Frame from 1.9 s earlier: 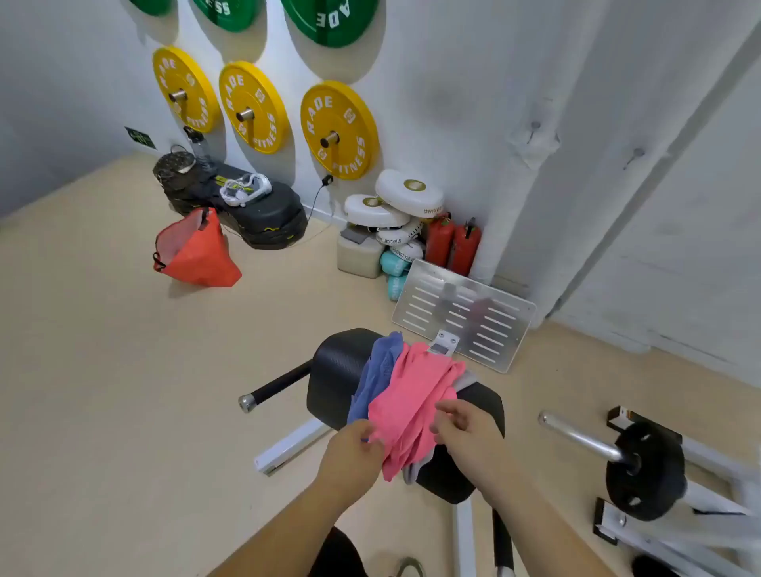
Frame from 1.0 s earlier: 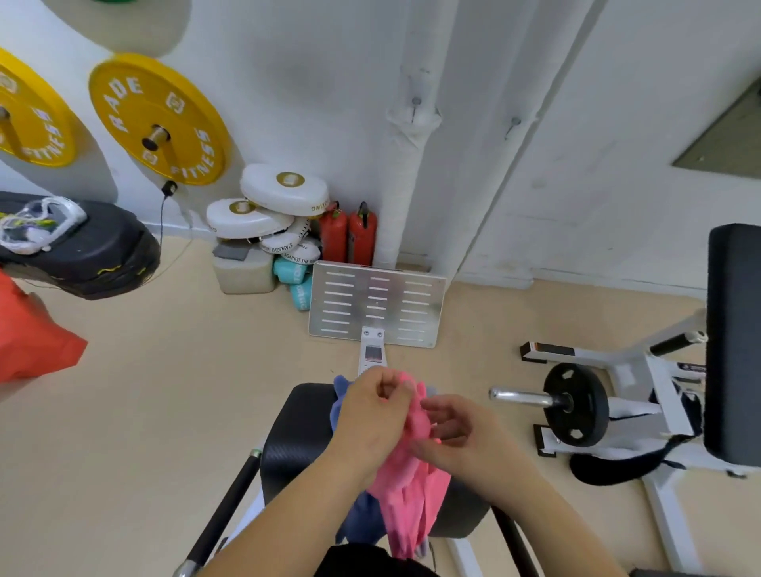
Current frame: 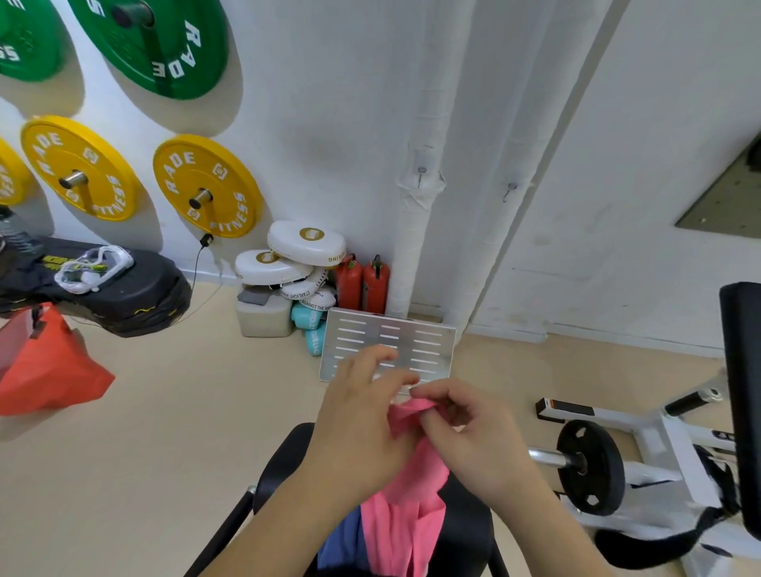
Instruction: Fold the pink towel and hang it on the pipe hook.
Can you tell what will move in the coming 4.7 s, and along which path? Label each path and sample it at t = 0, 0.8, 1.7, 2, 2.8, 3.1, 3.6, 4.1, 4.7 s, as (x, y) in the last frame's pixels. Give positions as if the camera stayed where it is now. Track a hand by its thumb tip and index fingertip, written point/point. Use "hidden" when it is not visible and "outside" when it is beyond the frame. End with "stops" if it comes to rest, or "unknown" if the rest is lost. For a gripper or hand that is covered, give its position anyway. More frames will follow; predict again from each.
pink towel: (415, 454) (389, 369) (347, 477) (348, 539) outside (356, 548) (363, 491) (367, 500) (358, 469)
left hand: (412, 415)/(422, 387) (325, 306)/(337, 294) (263, 461)/(278, 457) (237, 541)/(254, 540) outside (286, 497)/(284, 516) (311, 426)/(310, 435) (320, 449)/(328, 453) (301, 423)/(303, 417)
right hand: (428, 412)/(408, 403) (474, 346)/(474, 343) (448, 514)/(430, 511) outside outside (453, 524)/(440, 525) (444, 451)/(434, 451) (425, 459)/(421, 462) (430, 445)/(421, 439)

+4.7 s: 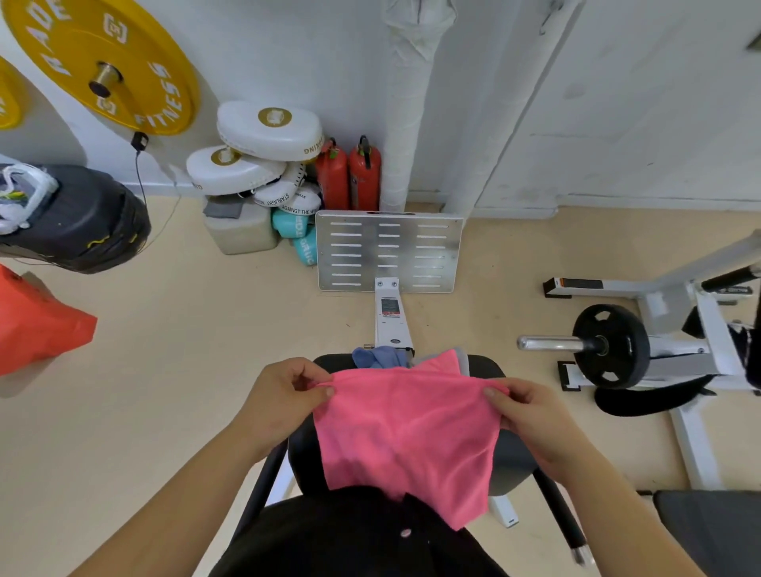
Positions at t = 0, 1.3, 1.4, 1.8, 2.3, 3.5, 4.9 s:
pink towel: (408, 435) (429, 506) (425, 519) (425, 487) (416, 439) (415, 482) (322, 435)
left hand: (328, 392)/(329, 387) (311, 546)/(327, 550) (316, 570)/outside (313, 525)/(328, 531) (330, 400)/(342, 401) (317, 443)/(312, 447) (350, 437)/(359, 421)
right hand: (486, 393)/(475, 388) (541, 536)/(544, 530) (526, 558)/(534, 555) (513, 499)/(521, 506) (489, 405)/(491, 411) (501, 465)/(511, 464) (368, 448)/(360, 414)

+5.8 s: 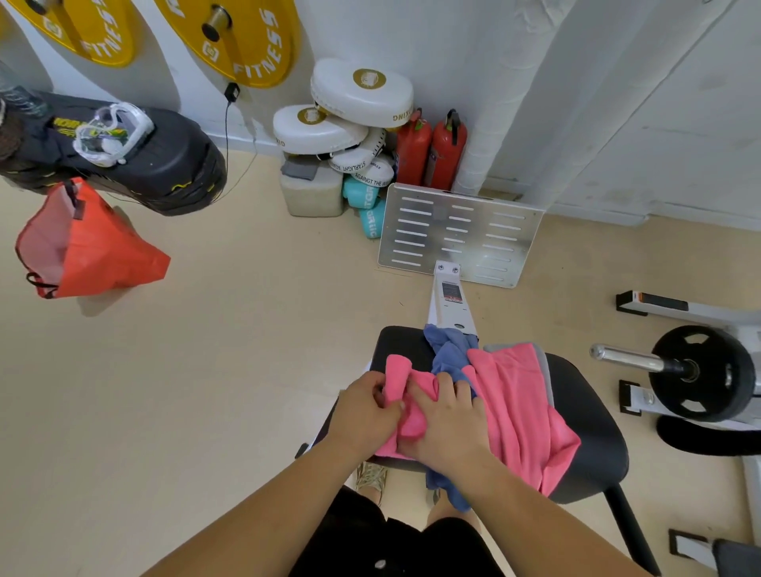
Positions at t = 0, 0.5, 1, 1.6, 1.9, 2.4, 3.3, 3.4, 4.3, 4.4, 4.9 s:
pink towel: (402, 402) (425, 402) (442, 405) (465, 438) (490, 461) (293, 302) outside outside hidden hidden hidden
left hand: (397, 399)/(394, 391) (426, 399)/(429, 383) (443, 411)/(430, 394) (447, 480)/(449, 412) (446, 500)/(428, 433) (199, 317)/(211, 274) outside outside unknown
right hand: (397, 435)/(409, 386) (452, 409)/(437, 395) (456, 405)/(466, 362) (501, 468)/(506, 431) (534, 509)/(551, 455) (339, 327)/(352, 286) outside outside unknown

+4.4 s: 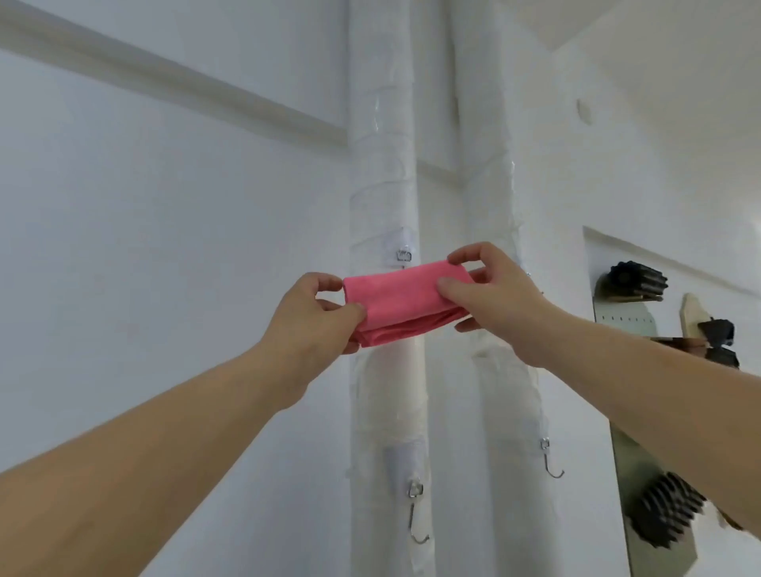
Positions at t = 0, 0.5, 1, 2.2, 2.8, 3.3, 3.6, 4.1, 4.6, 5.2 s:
pink towel: (407, 302) (402, 264) (420, 280) (413, 289) (410, 277) (410, 277) hidden hidden hidden hidden
left hand: (358, 308)/(344, 284) (382, 256)/(390, 241) (425, 281)/(419, 269) (418, 302)/(433, 272) (389, 308)/(370, 263) outside/(389, 557) outside unknown
right hand: (444, 281)/(448, 261) (443, 249)/(437, 268) (437, 274)/(459, 284) (450, 279)/(422, 284) (476, 286)/(481, 255) (437, 525)/(437, 544) outside unknown

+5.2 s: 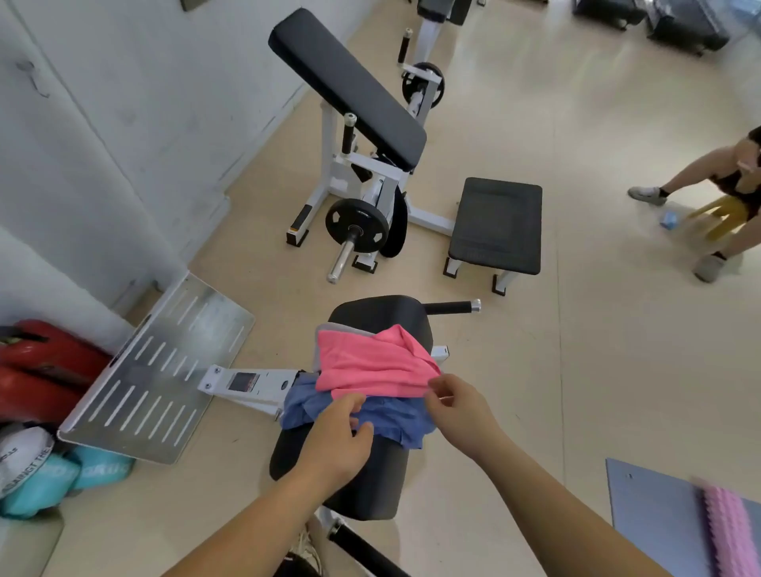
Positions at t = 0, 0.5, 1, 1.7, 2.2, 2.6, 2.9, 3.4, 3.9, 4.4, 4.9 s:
pink towel: (376, 363) (382, 364) (387, 361) (464, 415) (492, 434) (493, 383) (501, 390) (476, 387) (431, 331) (434, 389) (419, 384)
left hand: (366, 427)/(371, 413) (393, 388)/(392, 373) (441, 397)/(435, 368) (495, 479)/(514, 469) (502, 412)/(488, 395) (570, 323)/(579, 321) (583, 314)/(592, 310) (565, 377)/(573, 368) (523, 429)/(529, 420) (558, 487)/(576, 506) (494, 511)/(484, 480)
right hand: (431, 393)/(427, 387) (418, 344)/(422, 351) (444, 346)/(449, 353) (555, 422)/(575, 439) (560, 351)/(556, 328) (577, 339)/(552, 329) (548, 330)/(542, 333) (547, 335)/(543, 344) (529, 133)/(521, 148) (535, 308)/(536, 301) (487, 259)/(479, 283)

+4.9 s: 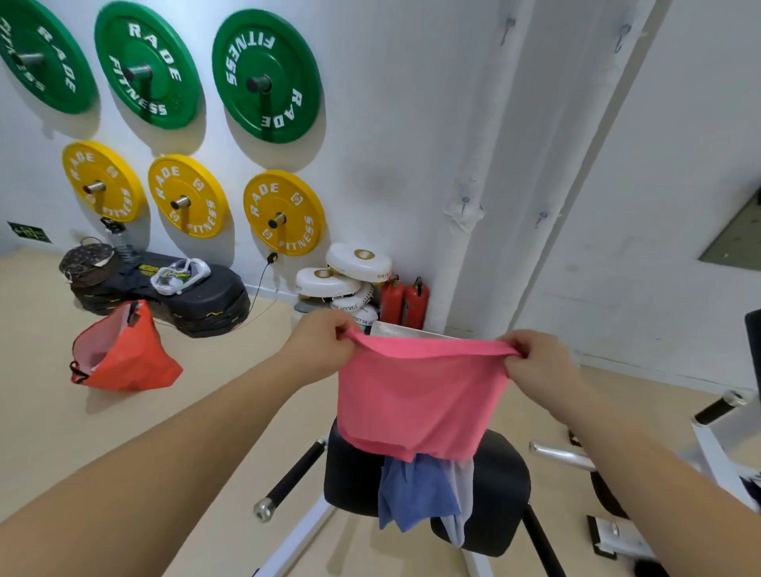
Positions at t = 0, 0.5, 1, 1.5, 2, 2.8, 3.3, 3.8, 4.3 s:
pink towel: (419, 393) (444, 312) (408, 450) (410, 480) (413, 421) (405, 427) (402, 424) (409, 395) (450, 349)
left hand: (346, 340)/(360, 342) (359, 273)/(378, 267) (327, 445)/(331, 452) (342, 458)/(333, 475) (356, 372)/(355, 386) (364, 384)/(362, 390) (369, 385)/(367, 389) (369, 358)/(372, 355) (385, 327)/(381, 320)
right hand: (517, 363)/(490, 354) (546, 330)/(531, 312) (497, 502)/(493, 508) (485, 502)/(480, 518) (471, 392)/(466, 399) (450, 395)/(447, 399) (436, 404)/(436, 404) (453, 378)/(456, 380) (505, 336)/(516, 347)

